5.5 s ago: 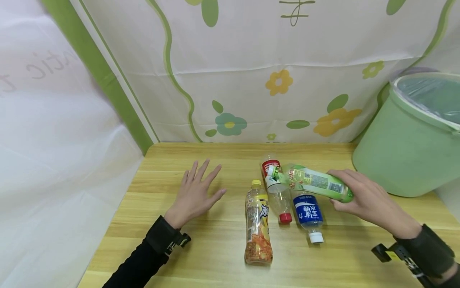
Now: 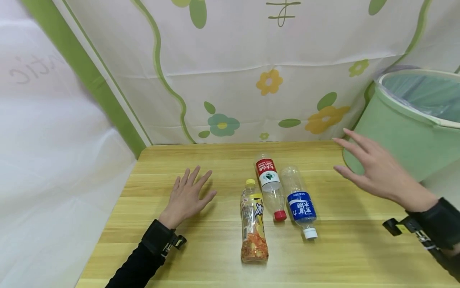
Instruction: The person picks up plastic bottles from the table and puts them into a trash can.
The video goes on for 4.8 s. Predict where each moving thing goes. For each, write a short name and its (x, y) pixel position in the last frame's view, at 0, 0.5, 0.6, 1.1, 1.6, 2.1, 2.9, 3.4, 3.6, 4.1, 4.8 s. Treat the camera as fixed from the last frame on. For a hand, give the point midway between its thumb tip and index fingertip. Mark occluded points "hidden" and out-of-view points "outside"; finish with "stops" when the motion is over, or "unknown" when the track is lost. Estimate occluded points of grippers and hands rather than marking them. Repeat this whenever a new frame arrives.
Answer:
iced tea bottle with yellow cap: (253, 222) (253, 222) (253, 222) (253, 222) (253, 222) (253, 222) (254, 216) (263, 205) (265, 200) (265, 190) (275, 173)

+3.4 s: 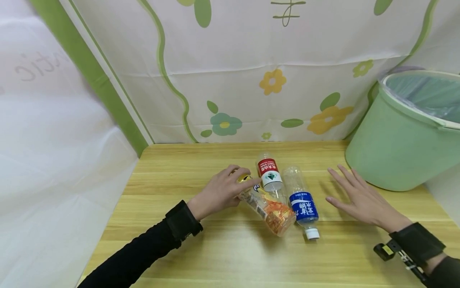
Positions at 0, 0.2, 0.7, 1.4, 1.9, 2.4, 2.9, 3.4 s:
iced tea bottle with yellow cap: (265, 205) (268, 200) (267, 190) (277, 172) (295, 167) (308, 172) (318, 177) (317, 181)
left hand: (251, 193) (251, 189) (249, 182) (261, 174) (277, 169) (289, 174) (305, 180) (305, 183)
right hand: (332, 185) (333, 184) (336, 180) (338, 174) (334, 174) (326, 175) (320, 180) (322, 183)

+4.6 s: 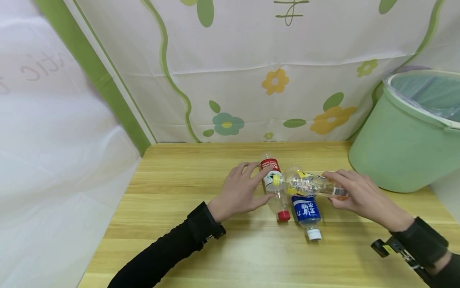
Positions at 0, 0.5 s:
left hand: (273, 183) (242, 178)

